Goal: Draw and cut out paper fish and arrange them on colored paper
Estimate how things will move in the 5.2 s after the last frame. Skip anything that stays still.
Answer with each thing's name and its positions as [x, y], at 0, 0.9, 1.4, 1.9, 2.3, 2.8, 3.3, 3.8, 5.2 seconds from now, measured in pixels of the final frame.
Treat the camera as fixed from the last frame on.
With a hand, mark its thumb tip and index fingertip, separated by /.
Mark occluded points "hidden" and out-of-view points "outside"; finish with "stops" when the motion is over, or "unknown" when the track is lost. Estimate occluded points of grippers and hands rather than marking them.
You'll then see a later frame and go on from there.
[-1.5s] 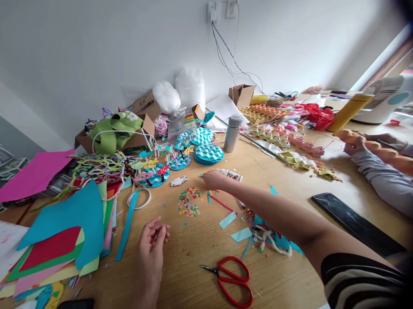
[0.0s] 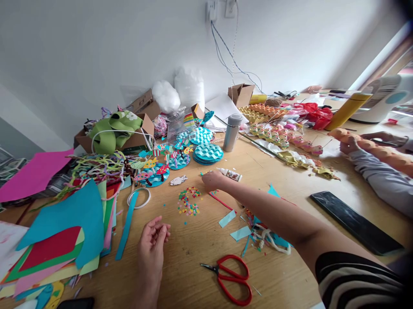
thin red paper strip: [221, 202] [221, 202] [214, 199] [214, 196] [221, 188] [218, 186] stops
right hand: [209, 190]/[205, 184] [219, 198]/[216, 194] [221, 206]/[219, 201] [220, 198]/[219, 195] [214, 181]/[217, 181] [216, 189]/[214, 189] [213, 201]/[209, 203] [215, 205]/[211, 206] [199, 220]/[187, 218]

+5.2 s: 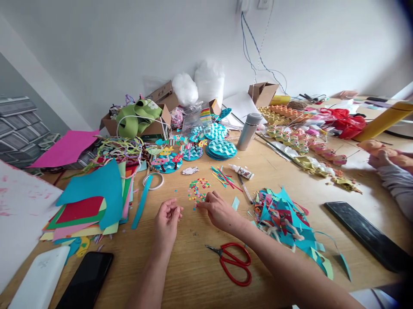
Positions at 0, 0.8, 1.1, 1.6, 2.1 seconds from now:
right hand: [208, 208]/[196, 205] [209, 200]/[203, 197] [204, 201]/[197, 197] [203, 193]/[195, 189] [188, 195]/[178, 190]

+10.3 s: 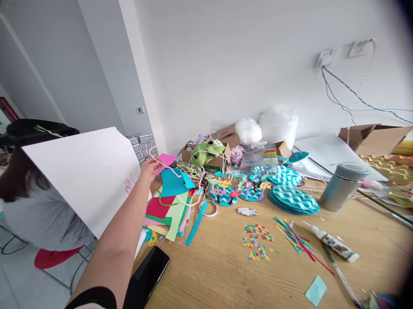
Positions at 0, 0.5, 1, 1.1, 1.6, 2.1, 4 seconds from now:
pink cord: [165, 165] [213, 189] [263, 243] [260, 244] [257, 238] [258, 239] [257, 242]
left hand: [161, 161]/[158, 159] [204, 186]/[202, 181] [237, 223]/[237, 223] [229, 221]/[232, 223] [228, 226]/[228, 223] [224, 224]/[225, 230] [212, 221]/[210, 229]

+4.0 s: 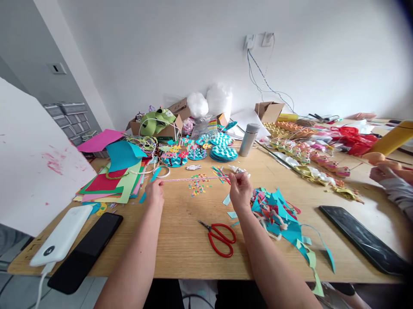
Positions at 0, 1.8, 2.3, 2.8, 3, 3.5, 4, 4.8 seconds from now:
pink cord: [194, 179] [200, 178] [203, 177] [196, 178] [199, 175] [146, 139] [124, 139] [122, 132]
left hand: [163, 176]/[161, 182] [165, 173]/[166, 180] [169, 172]/[170, 182] [162, 170]/[163, 181] [167, 171]/[166, 179] [117, 148]/[116, 150] [102, 139]/[106, 141] [120, 122]/[116, 121]

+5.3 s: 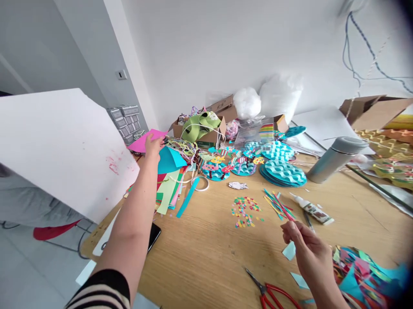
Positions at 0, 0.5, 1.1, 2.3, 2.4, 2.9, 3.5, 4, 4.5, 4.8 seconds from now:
pale yellow cord: [173, 179] [172, 185] [172, 175] [165, 177] [159, 181] [160, 174] [169, 135] hidden hidden hidden
left hand: [164, 138]/[156, 133] [183, 193]/[180, 191] [191, 181]/[188, 176] [172, 169]/[169, 165] [167, 178]/[164, 174] [166, 174]/[162, 171] [166, 129]/[165, 128] [171, 172]/[166, 170] [177, 188]/[174, 182] [176, 188]/[173, 182]
right hand: [286, 223]/[281, 230] [291, 224]/[284, 229] [287, 225]/[282, 230] [277, 227]/[275, 231] [276, 227]/[275, 232] [278, 228]/[277, 233] [275, 226]/[278, 234] [271, 228]/[274, 235] [271, 229]/[266, 230] [240, 250]/[233, 244]

